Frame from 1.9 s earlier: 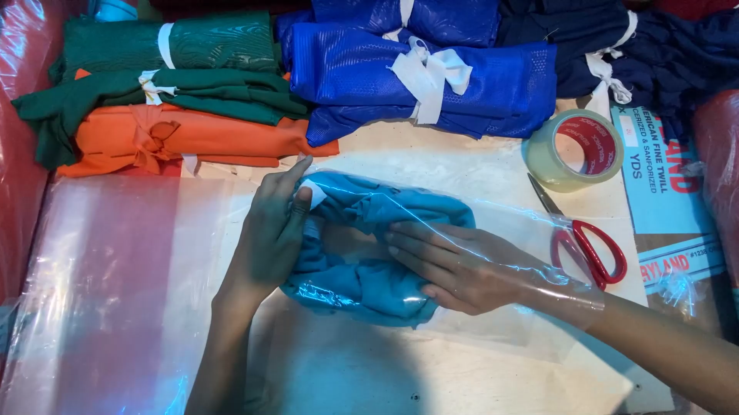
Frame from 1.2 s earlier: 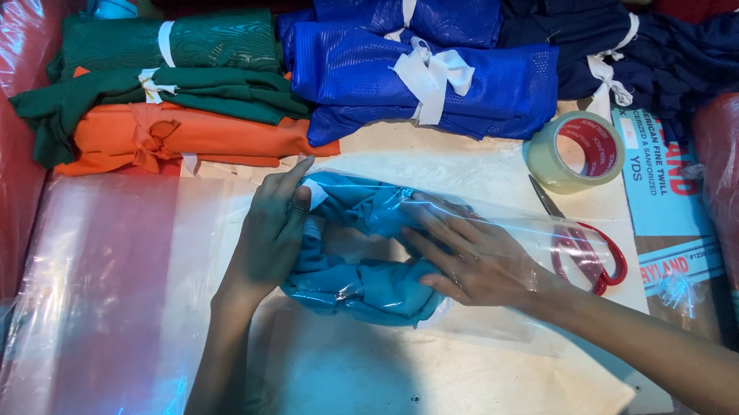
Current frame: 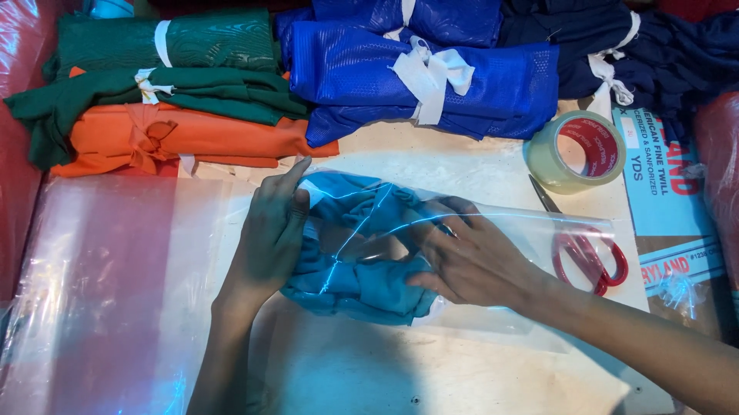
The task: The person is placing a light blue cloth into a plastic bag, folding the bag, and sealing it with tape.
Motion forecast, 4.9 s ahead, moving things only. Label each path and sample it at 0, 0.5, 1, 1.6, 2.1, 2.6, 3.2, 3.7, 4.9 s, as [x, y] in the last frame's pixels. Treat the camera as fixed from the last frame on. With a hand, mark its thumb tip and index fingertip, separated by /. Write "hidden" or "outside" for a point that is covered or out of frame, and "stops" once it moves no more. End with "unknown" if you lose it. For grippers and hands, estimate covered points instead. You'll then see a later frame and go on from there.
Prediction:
light blue cloth bundle: [373, 249] [376, 248] [376, 248] [377, 254] [360, 305] [370, 308] [371, 309] [367, 316] [378, 336]
clear plastic bag: [441, 256] [439, 253] [440, 255] [442, 260] [397, 271] [390, 277] [388, 275] [383, 279] [395, 284]
left hand: [305, 191]/[310, 158] [305, 192]/[311, 157] [306, 190]/[313, 158] [305, 198]/[304, 169] [296, 258]/[258, 241] [383, 194]/[374, 203] [378, 162]/[388, 173] [394, 164]/[397, 169] [361, 211]/[356, 216]
right hand: [408, 282]/[420, 245] [434, 308]/[399, 255] [412, 281]/[385, 238] [451, 294]/[410, 263] [563, 283]/[544, 277] [484, 241]/[478, 240] [439, 200]/[408, 198] [406, 242]/[381, 235] [487, 251]/[490, 221]

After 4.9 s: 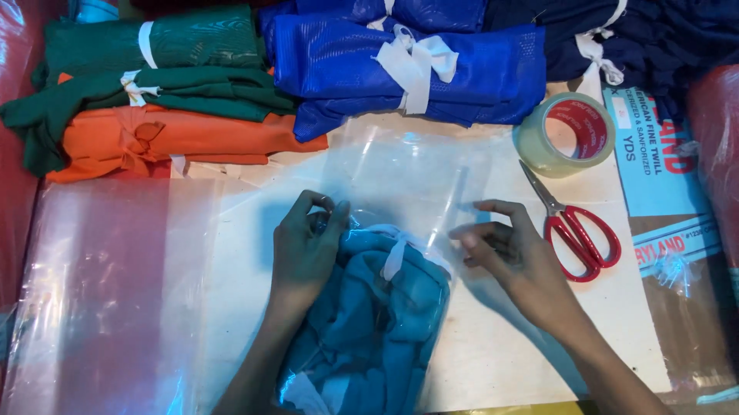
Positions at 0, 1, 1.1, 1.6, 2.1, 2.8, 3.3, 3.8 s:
light blue cloth bundle: [365, 325] [401, 297] [401, 296] [401, 300] [401, 298] [399, 295] [403, 303] [396, 291]
clear plastic bag: [381, 274] [399, 254] [400, 254] [399, 256] [401, 249] [398, 262] [401, 273] [396, 260]
left hand: [345, 204]/[341, 209] [350, 184]/[350, 166] [357, 191]/[360, 167] [348, 187]/[348, 157] [342, 181]/[349, 166] [333, 178]/[343, 163] [340, 198]/[347, 174] [327, 191]/[329, 171]
right hand: [469, 238]/[474, 208] [447, 192]/[492, 133] [444, 191]/[472, 142] [454, 203]/[447, 172] [481, 176]/[498, 128] [466, 183]/[462, 172] [453, 223]/[462, 190] [479, 206]/[462, 180]

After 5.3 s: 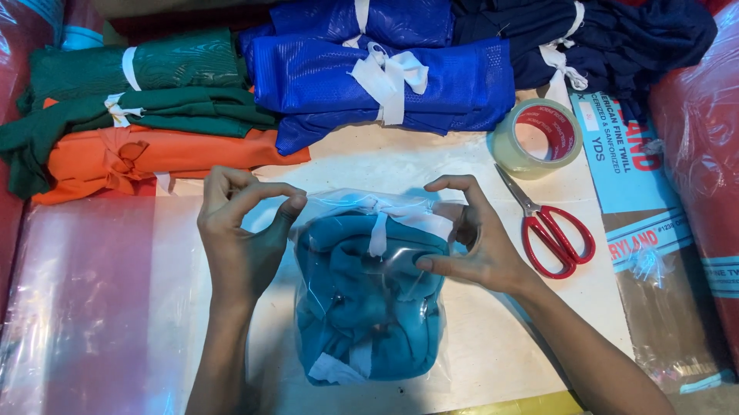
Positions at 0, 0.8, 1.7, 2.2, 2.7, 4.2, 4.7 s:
light blue cloth bundle: [372, 293] [405, 261] [393, 267] [389, 265] [392, 267] [375, 260] [372, 262]
clear plastic bag: [372, 285] [405, 258] [393, 264] [389, 262] [394, 265] [374, 259] [371, 258]
left hand: [302, 192]/[298, 193] [384, 239]/[359, 180] [376, 225]/[347, 191] [365, 233]/[337, 194] [364, 234]/[346, 198] [300, 189]/[319, 208] [276, 179]/[291, 183]
right hand: [420, 266]/[433, 186] [470, 185]/[466, 173] [474, 160]/[464, 169] [461, 189]/[459, 158] [468, 173]/[468, 172] [449, 174]/[437, 182] [449, 175]/[434, 183]

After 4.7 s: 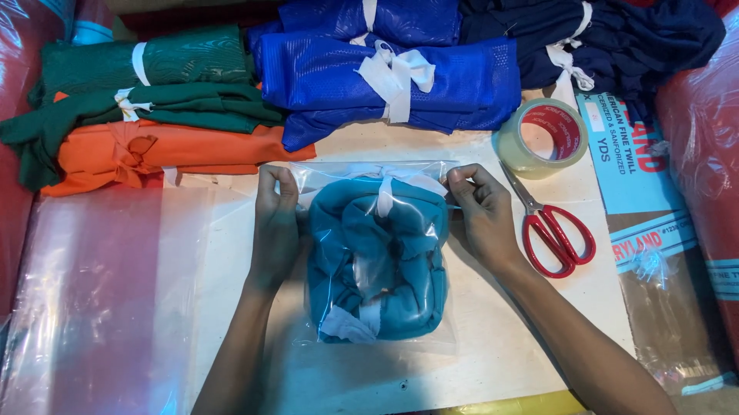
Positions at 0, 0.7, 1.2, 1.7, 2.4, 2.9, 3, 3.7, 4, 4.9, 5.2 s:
light blue cloth bundle: [376, 257] [379, 256] [374, 229] [415, 190] [385, 245] [381, 239] [382, 235] [385, 242] [383, 249] [401, 268] [400, 271]
clear plastic bag: [375, 254] [379, 254] [372, 223] [423, 186] [381, 237] [380, 235] [379, 231] [383, 241] [379, 248] [395, 267] [395, 269]
left hand: [283, 174]/[297, 178] [344, 212]/[332, 179] [331, 182]/[327, 167] [333, 209]/[281, 151] [257, 169]/[323, 162] [335, 188]/[316, 150] [336, 188]/[312, 147] [349, 215]/[329, 163] [314, 184]/[330, 169] [335, 182]/[350, 193] [330, 174]/[347, 204]
right hand: [454, 172]/[439, 180] [459, 171]/[446, 175] [472, 191]/[458, 145] [462, 205]/[508, 147] [381, 264]/[369, 205] [437, 207]/[473, 135] [431, 204]/[461, 135] [466, 155]/[426, 139] [433, 187]/[428, 146] [449, 167]/[439, 194] [438, 163]/[434, 189]

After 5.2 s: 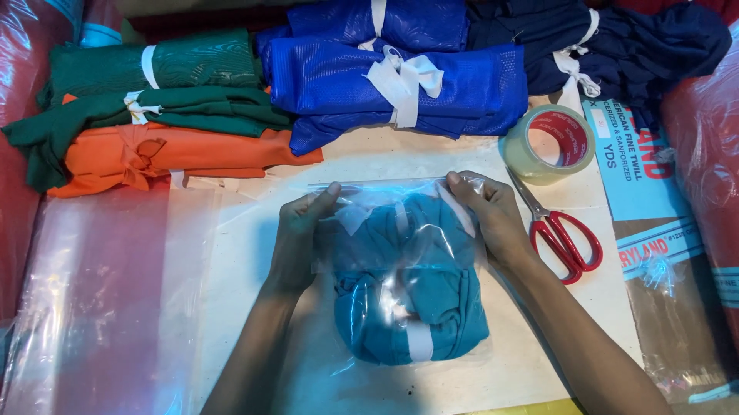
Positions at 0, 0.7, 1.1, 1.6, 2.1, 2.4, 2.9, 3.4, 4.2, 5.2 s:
light blue cloth bundle: [409, 277] [414, 261] [400, 229] [397, 223] [393, 222] [395, 221] [409, 221] [410, 211] [421, 198] [406, 221]
clear plastic bag: [404, 274] [410, 259] [394, 226] [390, 219] [384, 217] [386, 217] [405, 218] [410, 209] [423, 194] [402, 215]
left hand: [340, 179]/[356, 208] [378, 224]/[379, 201] [358, 192]/[351, 178] [348, 185]/[332, 152] [336, 186]/[329, 166] [340, 183]/[337, 164] [371, 221]/[367, 183] [355, 204]/[365, 204] [352, 242]/[353, 230] [377, 220]/[345, 169]
right hand: [448, 168]/[444, 194] [462, 153]/[458, 174] [441, 195]/[437, 166] [434, 225]/[434, 177] [455, 207]/[440, 206] [464, 199]/[450, 208] [458, 179]/[448, 167] [469, 168]/[458, 153] [493, 158]/[487, 155] [446, 197]/[450, 161]

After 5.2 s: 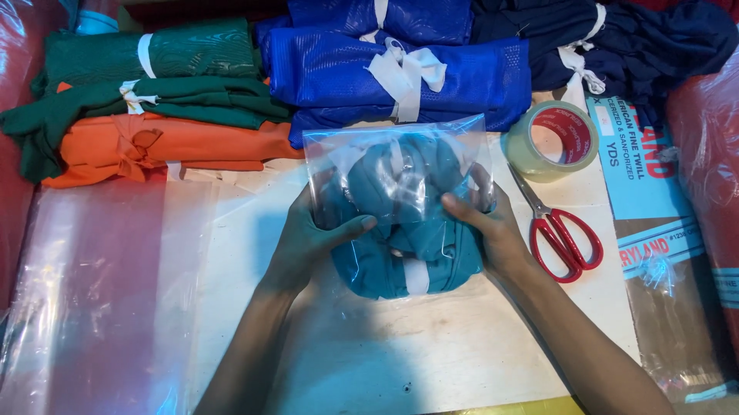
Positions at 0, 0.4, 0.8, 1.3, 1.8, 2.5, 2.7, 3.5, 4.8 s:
light blue cloth bundle: [404, 219] [402, 218] [402, 220] [402, 220] [396, 219] [396, 219] [396, 219] [403, 251] [411, 279]
clear plastic bag: [401, 213] [398, 212] [398, 214] [398, 215] [393, 215] [393, 214] [394, 214] [400, 247] [408, 275]
left hand: [375, 218]/[343, 165] [370, 211]/[341, 164] [364, 213]/[336, 168] [366, 211]/[339, 163] [367, 214]/[348, 166] [360, 206]/[349, 166] [366, 213]/[347, 167] [332, 186]/[351, 171] [356, 175]/[371, 198]
right hand: [446, 196]/[450, 159] [439, 207]/[439, 160] [440, 203]/[442, 155] [452, 211]/[518, 132] [433, 254]/[422, 251] [413, 259]/[409, 254] [418, 258]/[410, 250] [450, 216]/[446, 173] [440, 193]/[436, 194]

